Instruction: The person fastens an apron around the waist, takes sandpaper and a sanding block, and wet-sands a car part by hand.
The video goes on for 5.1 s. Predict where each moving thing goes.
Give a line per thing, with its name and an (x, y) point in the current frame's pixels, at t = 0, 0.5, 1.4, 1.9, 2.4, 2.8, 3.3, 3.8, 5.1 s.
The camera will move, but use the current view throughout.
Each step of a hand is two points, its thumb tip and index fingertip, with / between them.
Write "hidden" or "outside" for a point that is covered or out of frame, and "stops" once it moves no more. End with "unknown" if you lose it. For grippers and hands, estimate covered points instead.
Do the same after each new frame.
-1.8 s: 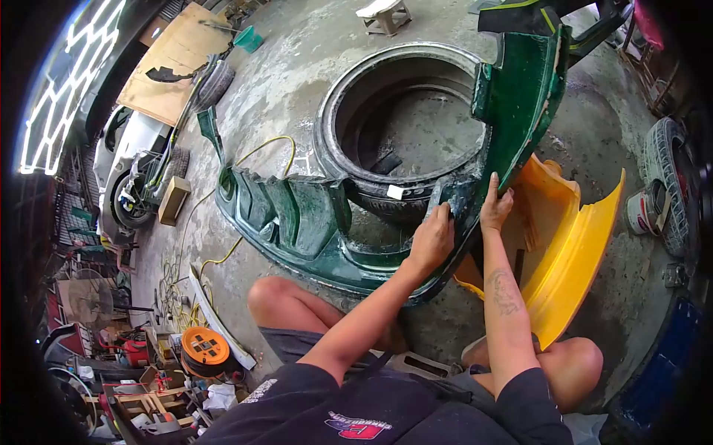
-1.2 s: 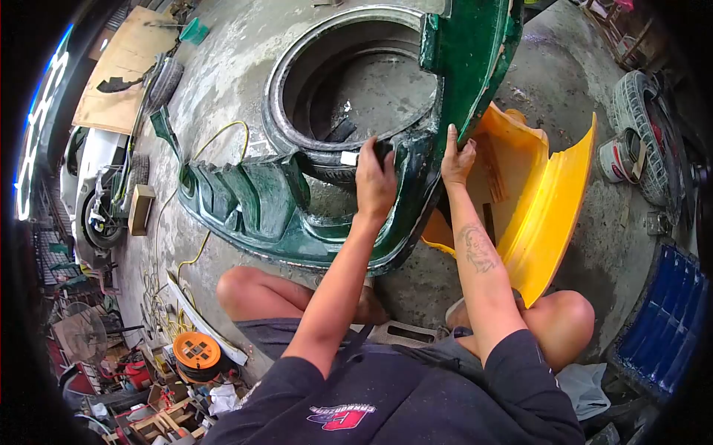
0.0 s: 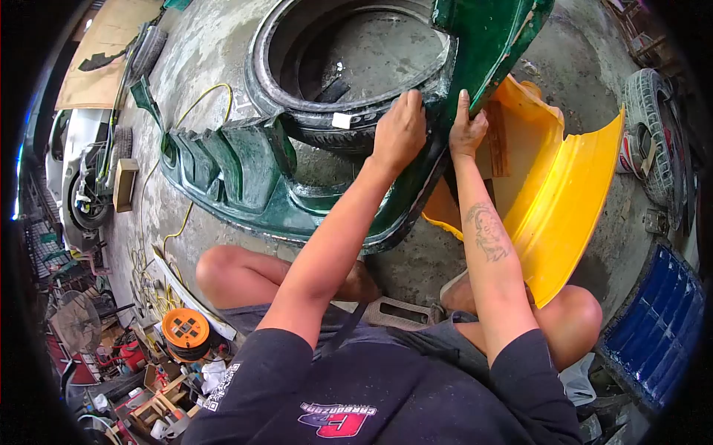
small dark sandpaper piece: (407, 119) (416, 115) (413, 120) (411, 123) (423, 123) (429, 123) (437, 122) (416, 128) (400, 119)
left hand: (422, 115)/(414, 103) (424, 132)/(420, 119) (441, 115)/(440, 104) (421, 132)/(414, 115) (428, 134)/(427, 121) (437, 121)/(438, 111) (439, 133)/(440, 122) (429, 133)/(419, 114) (418, 132)/(409, 124)

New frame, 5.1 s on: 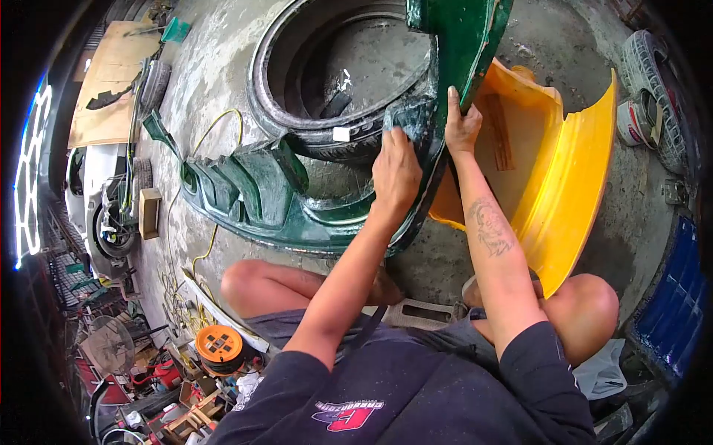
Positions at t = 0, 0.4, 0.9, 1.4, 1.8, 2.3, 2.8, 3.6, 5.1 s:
small dark sandpaper piece: (392, 126) (392, 127) (396, 124) (404, 115) (402, 132) (405, 128) (406, 122) (406, 132) (402, 130)

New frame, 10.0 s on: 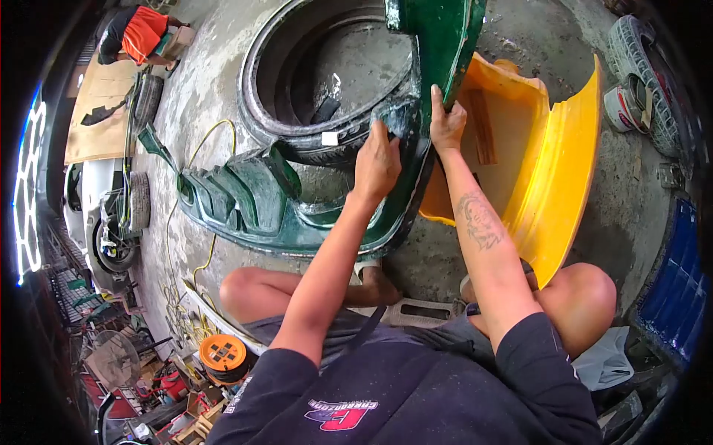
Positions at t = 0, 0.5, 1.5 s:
small dark sandpaper piece: (389, 133) (375, 146) (344, 175)
left hand: (397, 133)/(387, 126) (390, 128)/(380, 117) (352, 195)/(340, 175)
right hand: (435, 87)/(436, 99) (434, 87)/(435, 100) (419, 103)/(458, 101)

